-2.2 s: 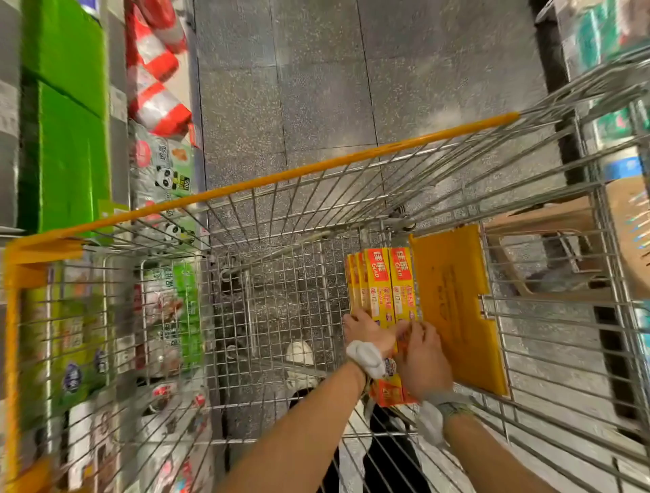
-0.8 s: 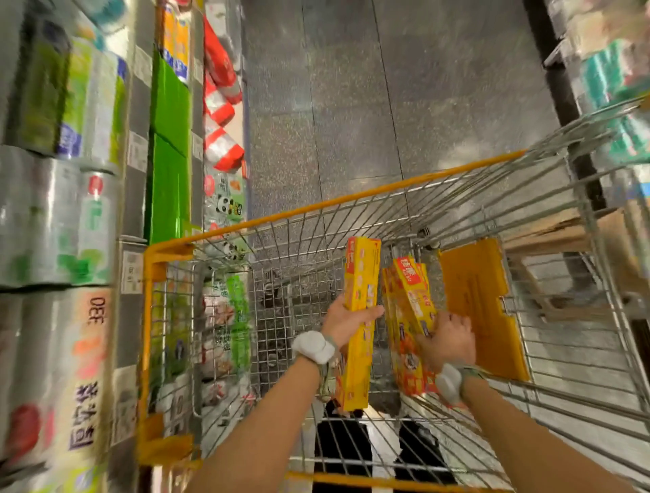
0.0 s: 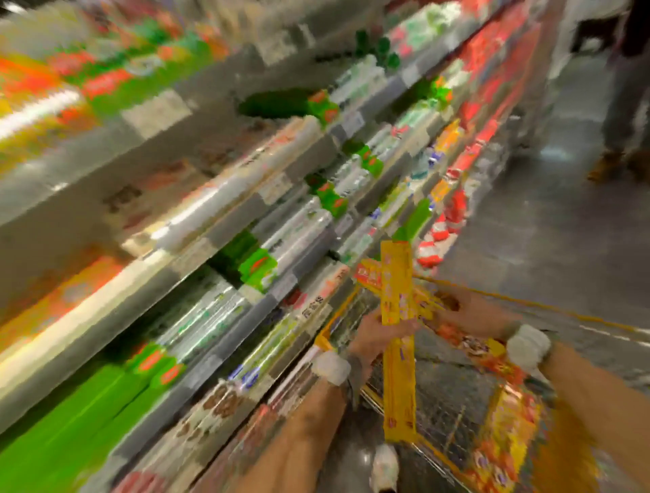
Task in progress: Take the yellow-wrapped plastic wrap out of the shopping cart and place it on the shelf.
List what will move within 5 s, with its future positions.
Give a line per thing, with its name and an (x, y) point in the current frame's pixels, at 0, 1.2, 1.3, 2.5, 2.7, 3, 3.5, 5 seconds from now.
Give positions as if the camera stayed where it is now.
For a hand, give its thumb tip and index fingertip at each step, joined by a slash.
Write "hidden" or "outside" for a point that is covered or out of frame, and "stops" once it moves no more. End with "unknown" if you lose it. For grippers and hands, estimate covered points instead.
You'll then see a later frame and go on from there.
yellow plastic wrap box: (398, 341) outside outside outside outside outside outside outside
yellow plastic wrap box: (437, 315) outside outside outside outside outside outside hidden
left hand: (426, 324)/(416, 320) outside outside outside outside outside outside outside
right hand: (418, 312)/(425, 308) (4, 457)/outside outside (7, 359)/outside (9, 359)/outside (3, 365)/outside (7, 360)/outside outside

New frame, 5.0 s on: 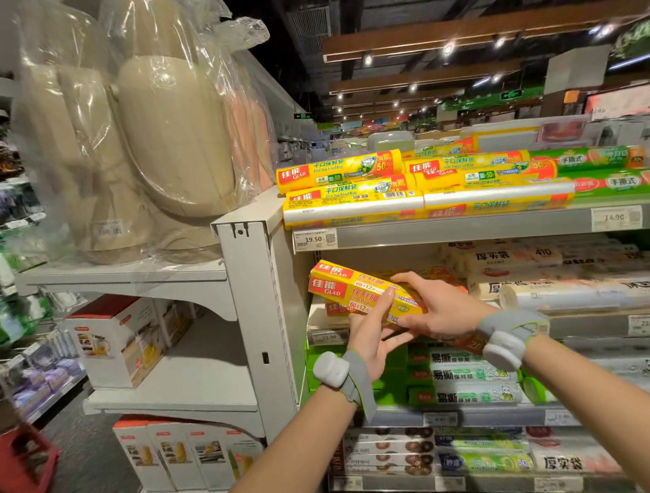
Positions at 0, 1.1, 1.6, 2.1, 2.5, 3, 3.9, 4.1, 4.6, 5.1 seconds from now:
yellow plastic wrap box: (391, 303) (400, 312) stops
left hand: (396, 293)/(383, 298) (350, 314)/(340, 298) (350, 316)/(342, 300) (349, 314)/(340, 297) (340, 287)/(324, 284) (332, 296)/(334, 294) (343, 287)/(341, 295) (344, 288)/(341, 295) (344, 288)/(342, 296) (369, 271)/(363, 271)
right hand: (395, 322)/(389, 278) (398, 313)/(385, 291) (442, 311)/(459, 287) (444, 311)/(458, 286) (433, 294)/(455, 280) (434, 288)/(451, 291) (431, 282)/(443, 298) (431, 282)/(442, 298) (432, 283)/(441, 299) (432, 276)/(445, 273)

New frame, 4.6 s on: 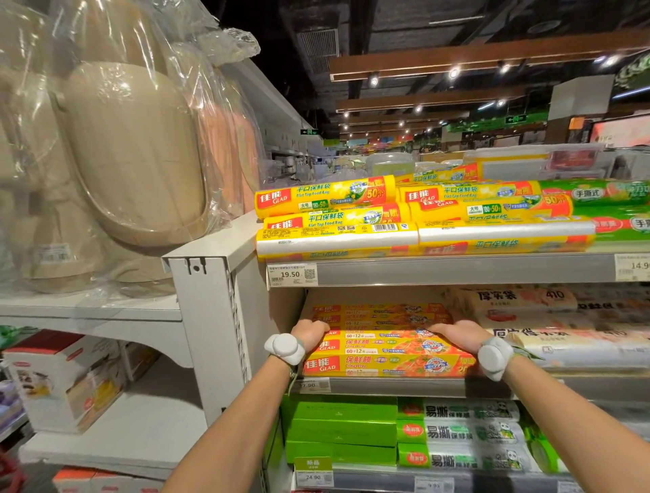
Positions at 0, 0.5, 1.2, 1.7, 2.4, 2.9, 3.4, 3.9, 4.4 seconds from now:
left hand: (327, 325)/(325, 335) (354, 311)/(349, 309) outside outside outside outside outside outside outside
right hand: (427, 324)/(438, 343) (427, 319)/(442, 315) outside unknown

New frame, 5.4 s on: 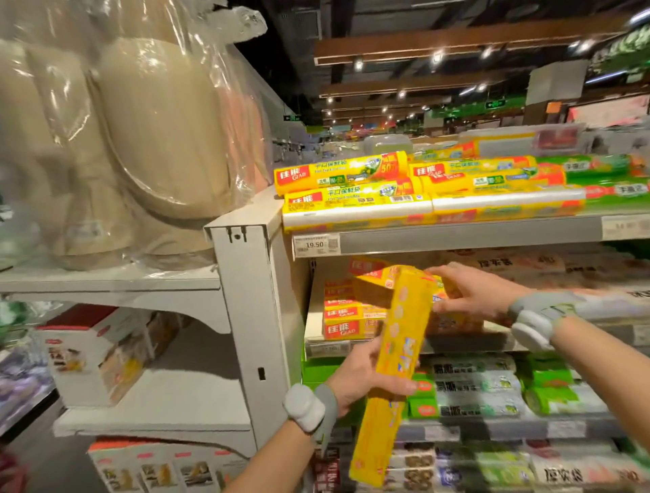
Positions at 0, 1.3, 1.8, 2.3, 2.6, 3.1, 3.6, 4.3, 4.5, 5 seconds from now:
yellow plastic wrap box: (394, 374) (410, 344) (413, 342) (394, 358) (383, 404) (483, 383) (450, 322) (384, 287) (392, 285) (395, 285)
yellow plastic wrap box: (432, 295) hidden hidden (383, 273) stops
left hand: (419, 390)/(410, 352) (400, 371)/(397, 322) (400, 370)/(395, 326) (408, 383)/(403, 332) (413, 355)/(407, 371) (469, 328)/(428, 342) (401, 322)/(398, 325) (356, 295)/(343, 301) (356, 291)/(347, 305) (353, 286)/(341, 286)

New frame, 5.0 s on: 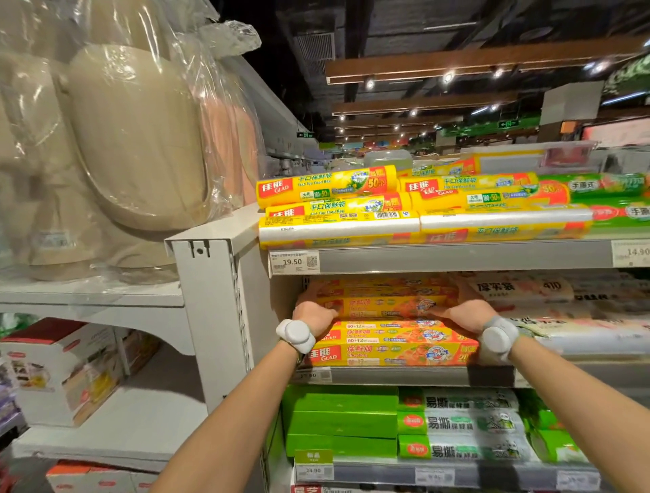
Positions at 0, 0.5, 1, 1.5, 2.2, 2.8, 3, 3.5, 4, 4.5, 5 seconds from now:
yellow plastic wrap box: (384, 306) (382, 306) (382, 306) (382, 306) (379, 307) (381, 306) (380, 304) (365, 297) stops
left hand: (340, 305)/(328, 305) (338, 305)/(319, 305) (335, 305)/(310, 292) (336, 302)/(309, 282) (336, 304)/(310, 292) (332, 311)/(323, 294) (334, 307)/(322, 312) (522, 404)/(529, 402) outside outside outside
right hand: (430, 308)/(456, 326) (430, 313)/(446, 329) (429, 308)/(448, 324) (425, 306)/(446, 311) (429, 307)/(447, 313) (428, 305)/(449, 325) (431, 306)/(449, 318) (553, 415)/(551, 390) outside unknown

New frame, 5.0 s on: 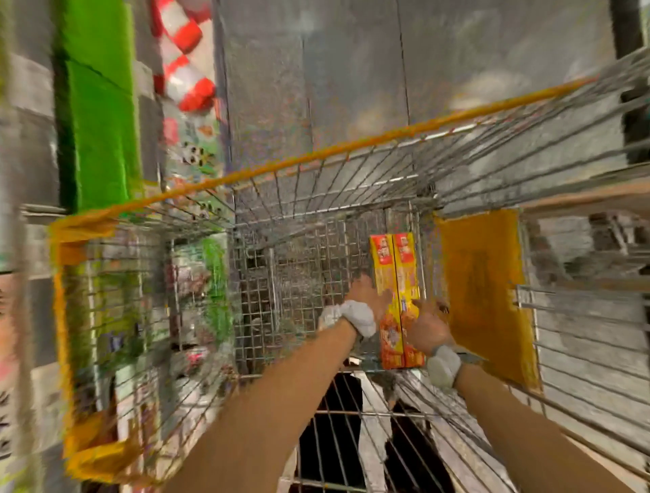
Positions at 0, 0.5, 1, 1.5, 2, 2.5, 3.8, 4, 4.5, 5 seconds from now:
yellow plastic wrap box: (387, 300) (387, 299) (377, 302) (347, 300) (296, 415) hidden hidden hidden hidden hidden
yellow plastic wrap box: (409, 299) (408, 297) (407, 298) (390, 297) (404, 356) hidden hidden hidden hidden hidden
left hand: (393, 287)/(372, 288) (406, 300)/(373, 293) (386, 302)/(373, 295) (368, 304)/(356, 279) (333, 399)/(317, 368) unknown
right hand: (408, 316)/(416, 304) (404, 316)/(419, 300) (395, 306)/(422, 302) (377, 306)/(402, 302) (377, 328)/(373, 323) unknown

